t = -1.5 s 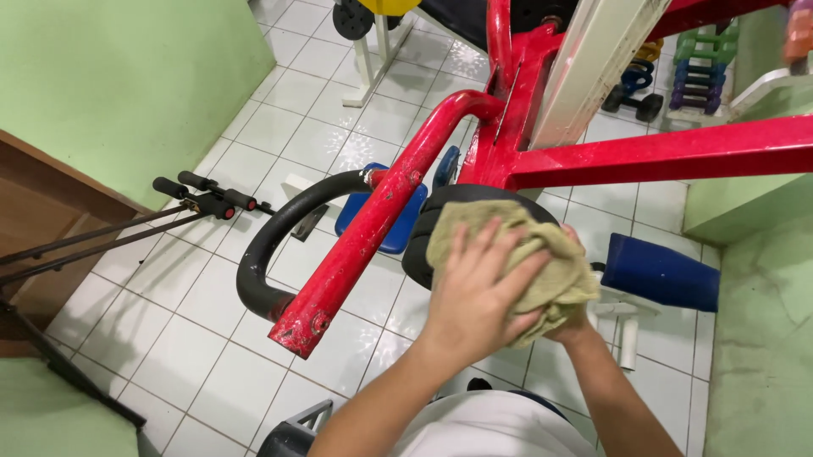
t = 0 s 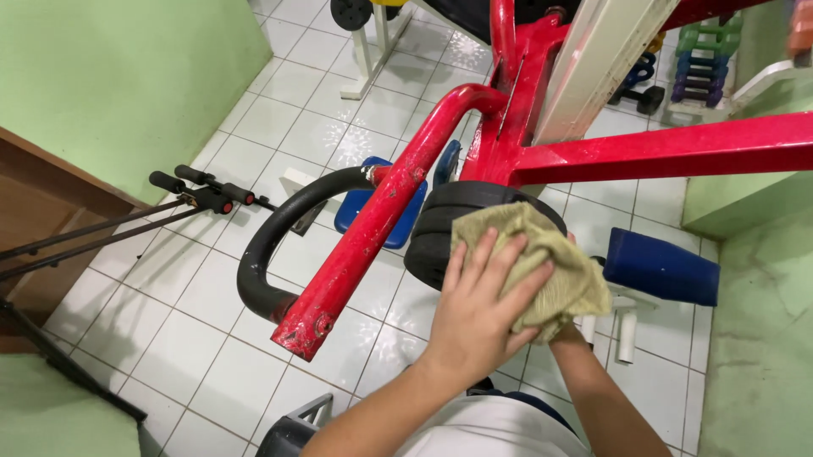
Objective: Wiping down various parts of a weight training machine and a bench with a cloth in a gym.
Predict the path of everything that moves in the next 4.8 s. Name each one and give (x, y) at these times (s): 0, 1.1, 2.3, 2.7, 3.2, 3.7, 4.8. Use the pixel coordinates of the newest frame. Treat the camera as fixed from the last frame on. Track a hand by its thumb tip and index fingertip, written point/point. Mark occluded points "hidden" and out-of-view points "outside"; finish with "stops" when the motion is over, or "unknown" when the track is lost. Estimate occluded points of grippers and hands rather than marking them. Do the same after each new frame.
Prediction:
olive green cloth: (533, 267) (508, 250) (531, 275) (529, 231) (515, 240) (542, 273) (563, 237)
left hand: (538, 328)/(549, 266) (487, 263)/(488, 206) (524, 309)/(552, 268) (530, 232)/(542, 200) (503, 257)/(516, 208) (539, 339)/(554, 224) (461, 288)/(444, 240)
right hand: (499, 302)/(548, 236) (507, 309)/(577, 253) (518, 308)/(556, 241) (525, 319)/(554, 266) (602, 291)/(625, 245) (517, 343)/(547, 284) (580, 254)/(570, 222)

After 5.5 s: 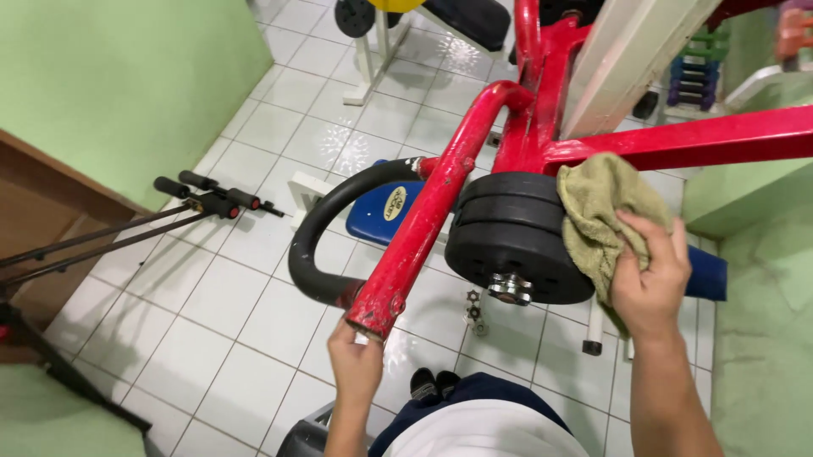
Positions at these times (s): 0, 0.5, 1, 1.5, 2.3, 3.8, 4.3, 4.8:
olive green cloth: (607, 222) (374, 272) (403, 256) (410, 182) (363, 207) (445, 148) (493, 99) (511, 70)
left hand: (380, 326)/(383, 309) (362, 357)/(344, 314) (381, 342)/(356, 304) (320, 270)/(329, 257) (332, 244)/(352, 179) (401, 168)/(421, 133) (435, 134)/(471, 93) (488, 96)/(503, 50)
right hand: (627, 250)/(621, 216) (407, 325)/(378, 291) (419, 309)/(410, 251) (428, 208)/(406, 166) (357, 237)/(391, 203) (396, 225)/(440, 195) (405, 184)/(451, 172) (397, 172)/(447, 164)

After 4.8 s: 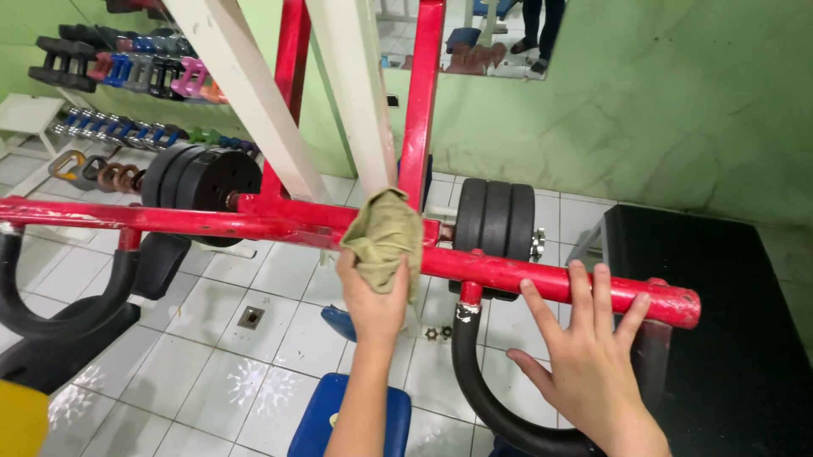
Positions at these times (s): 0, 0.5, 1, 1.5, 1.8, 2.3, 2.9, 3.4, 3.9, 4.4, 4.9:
olive green cloth: (384, 239) (377, 246) (412, 263) (450, 279) (349, 252) (405, 276) (352, 263) (314, 258) (404, 267) (416, 324) (437, 318)
left hand: (404, 263)/(355, 246) (394, 278)/(364, 262) (429, 304)/(393, 284) (468, 326)/(447, 315) (368, 278)/(332, 264) (425, 315)/(391, 299) (384, 294)/(356, 291) (320, 255)/(301, 254) (425, 305)/(406, 291) (442, 381)/(429, 371) (502, 348)/(482, 337)
right hand: (507, 349)/(530, 283) (511, 348)/(525, 284) (512, 351)/(524, 288) (514, 350)/(523, 296) (519, 348)/(524, 296) (534, 377)/(541, 321) unknown

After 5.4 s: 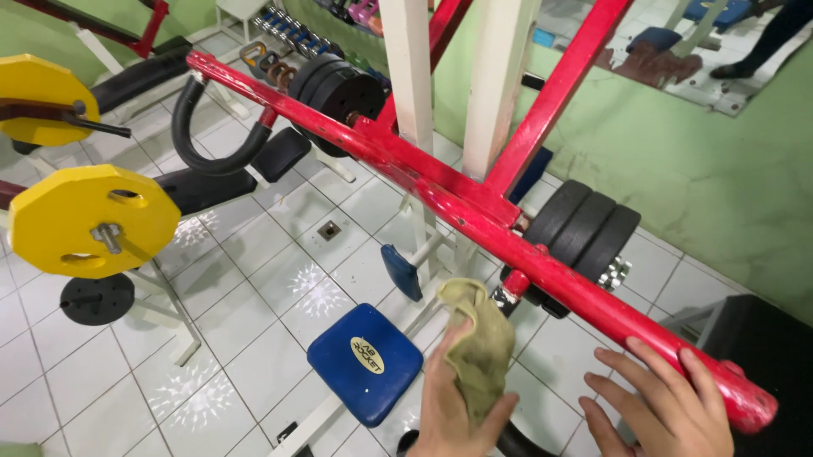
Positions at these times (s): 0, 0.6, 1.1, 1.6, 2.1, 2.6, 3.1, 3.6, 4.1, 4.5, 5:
olive green cloth: (478, 343) (492, 365) (507, 344) (544, 453) outside (506, 435) outside outside outside outside outside
left hand: (507, 402)/(467, 329) (503, 392)/(483, 333) (523, 356)/(502, 311) outside/(567, 455) outside outside/(510, 442) outside outside outside outside outside
right hand: (586, 410)/(591, 388) (603, 420)/(597, 418) outside/(610, 452) outside outside outside outside outside outside outside outside

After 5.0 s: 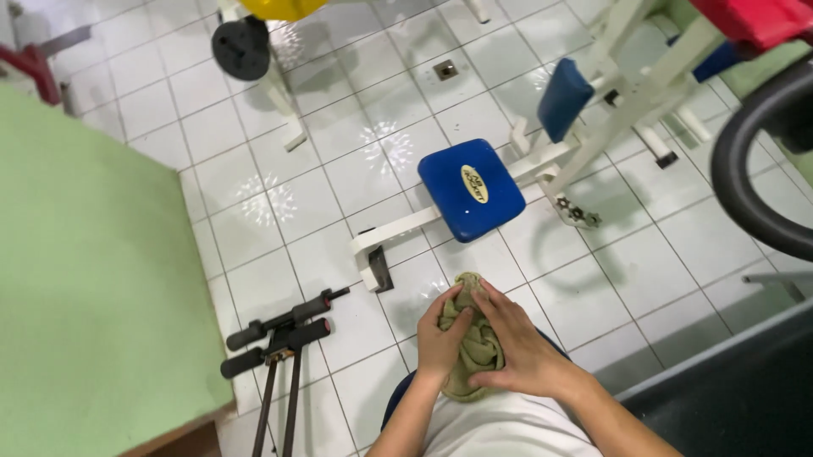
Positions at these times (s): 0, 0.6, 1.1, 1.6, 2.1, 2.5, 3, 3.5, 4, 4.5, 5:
olive green cloth: (470, 340) (482, 339) (476, 258) (477, 217) (540, 113) (526, 126) (536, 143) (544, 105) (559, 98) (536, 122) (539, 121)
left hand: (467, 315)/(464, 289) (474, 324)/(464, 304) (476, 273)/(471, 252) (480, 218)/(477, 196) (539, 135)/(527, 117) (534, 139)/(522, 114) (539, 158)/(529, 136) (553, 134)/(542, 113) (566, 134)/(566, 109) (545, 123)/(528, 113) (545, 143)/(538, 125)
right hand: (474, 385)/(474, 294) (493, 368)/(489, 303) (475, 265)/(491, 245) (475, 235)/(491, 224) (533, 150)/(552, 134) (546, 135)/(565, 123) (563, 141)/(580, 143) (569, 151)/(586, 152) (568, 142)/(576, 133) (566, 128)/(579, 125) (571, 131)/(581, 130)

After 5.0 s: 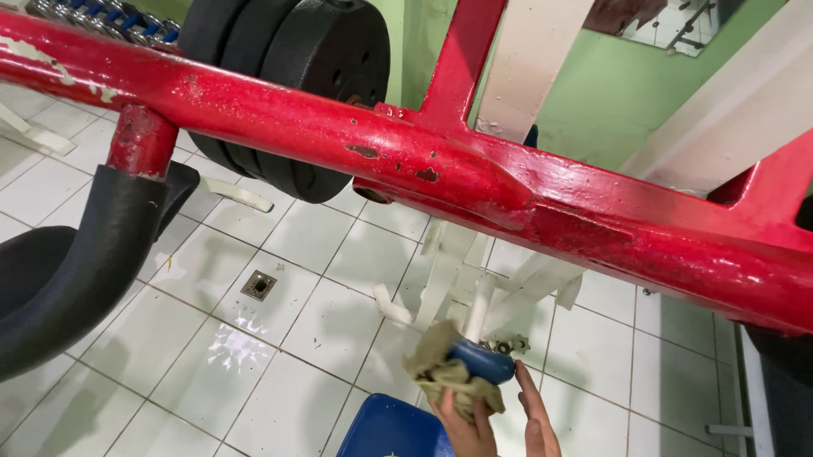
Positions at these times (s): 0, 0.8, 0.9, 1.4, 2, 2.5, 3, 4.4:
olive green cloth: (447, 373) (444, 370) (444, 376) (491, 299) (472, 211) (606, 167) (601, 183) (505, 192)
left hand: (479, 400)/(451, 383) (483, 396)/(447, 373) (467, 392)/(429, 370) (529, 376)/(527, 343) (516, 268)/(544, 218) (607, 265)/(644, 148) (666, 231)/(679, 192) (500, 289)/(527, 259)
right hand: (532, 415)/(516, 369) (530, 411)/(516, 371) (532, 408)/(518, 371) (542, 417)/(559, 350) (671, 377)/(709, 320) outside (746, 302)/outside (769, 317)/outside

